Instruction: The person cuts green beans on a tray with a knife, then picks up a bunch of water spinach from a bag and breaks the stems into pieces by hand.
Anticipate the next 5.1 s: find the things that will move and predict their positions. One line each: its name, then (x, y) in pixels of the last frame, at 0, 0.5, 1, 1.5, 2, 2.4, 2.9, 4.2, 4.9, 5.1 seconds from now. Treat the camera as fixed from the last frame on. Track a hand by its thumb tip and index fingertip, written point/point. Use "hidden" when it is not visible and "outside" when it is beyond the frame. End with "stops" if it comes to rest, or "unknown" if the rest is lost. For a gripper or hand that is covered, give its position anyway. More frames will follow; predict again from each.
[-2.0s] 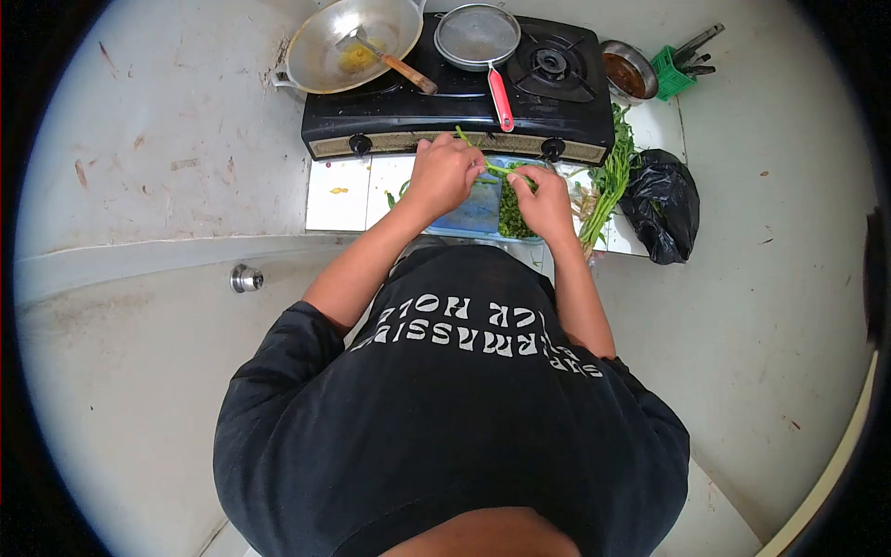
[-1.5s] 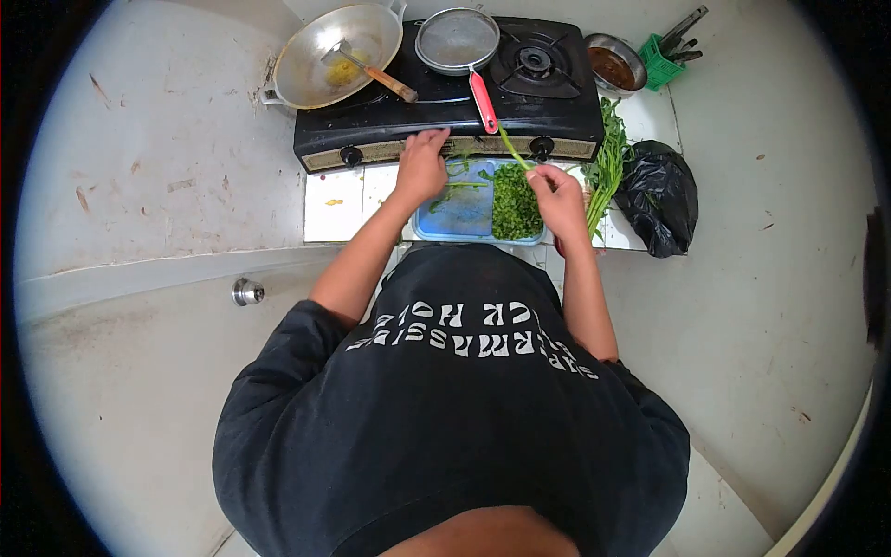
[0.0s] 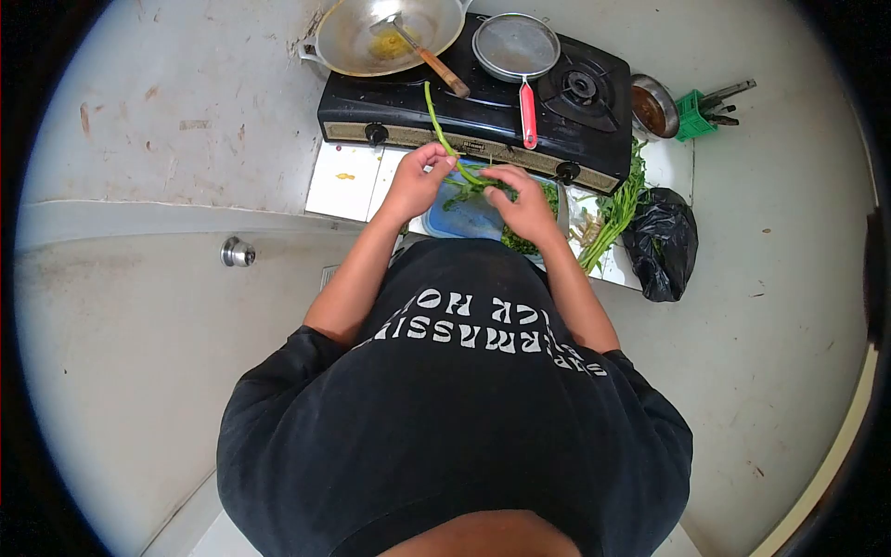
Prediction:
green water spinach stem: (448, 148) (470, 162) (519, 169) (511, 173) (496, 183) (490, 173) (434, 138) (452, 156) (475, 172) (471, 172)
left hand: (454, 161)/(454, 163) (472, 187)/(468, 164) (452, 177)/(462, 159) (508, 185)/(509, 187) (496, 190)/(493, 189) (487, 191)/(480, 186) (428, 166)/(420, 163) (464, 181)/(455, 158) (471, 195)/(466, 153) (468, 198)/(467, 157)
right hand: (491, 189)/(490, 174) (489, 194)/(488, 190) (541, 172)/(536, 173) (527, 181)/(525, 179) (505, 195)/(507, 190) (500, 188)/(502, 186) (541, 184)/(540, 185) (484, 197)/(482, 187) (488, 193)/(488, 186) (482, 197)/(482, 190)

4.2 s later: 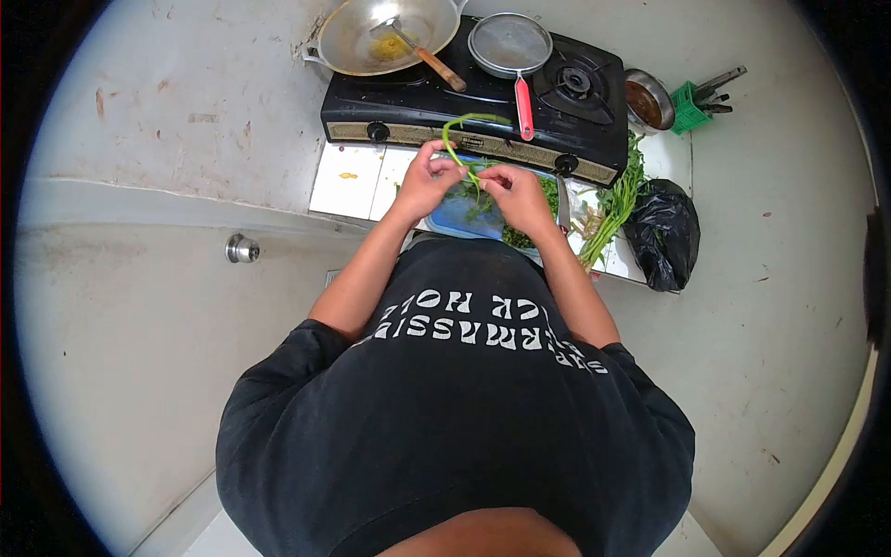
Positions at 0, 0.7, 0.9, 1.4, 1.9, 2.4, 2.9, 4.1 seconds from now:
green water spinach stem: (451, 148) (474, 163) (470, 163) (501, 140) (517, 156) (575, 173) (518, 178) (448, 150)
left hand: (463, 172)/(454, 150) (471, 186)/(465, 146) (468, 189)/(465, 149) (449, 182)/(451, 138) (481, 134)/(473, 105) (481, 152)/(475, 125) (504, 182)/(509, 179) (443, 153)/(448, 157)
right hand: (483, 186)/(482, 177) (487, 182)/(487, 176) (481, 186)/(482, 180) (522, 163)/(521, 158) (544, 168)/(541, 163) (594, 178)/(592, 170) (556, 191)/(549, 174) (447, 168)/(452, 167)

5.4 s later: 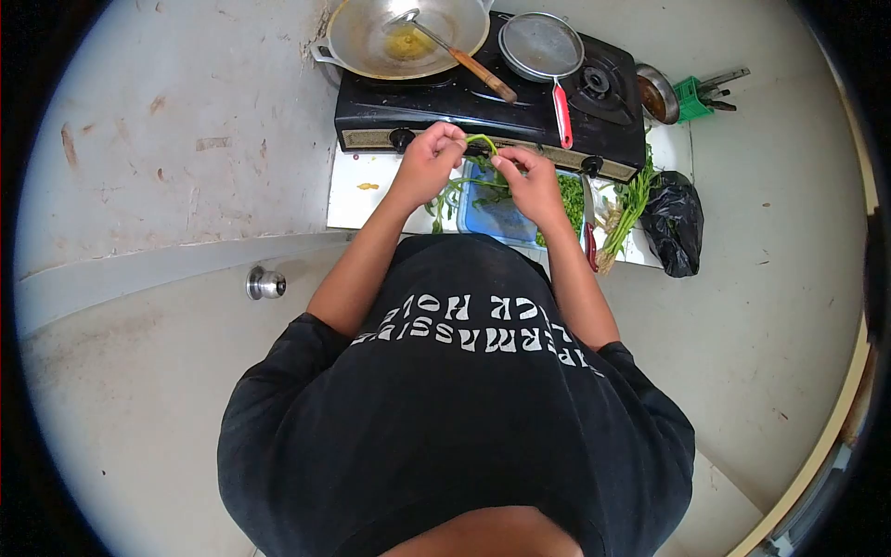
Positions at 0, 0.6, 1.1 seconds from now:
green water spinach stem: (480, 139) (495, 161) (484, 165)
left hand: (465, 141)/(465, 143) (488, 159)/(490, 161) (480, 166)/(480, 165)

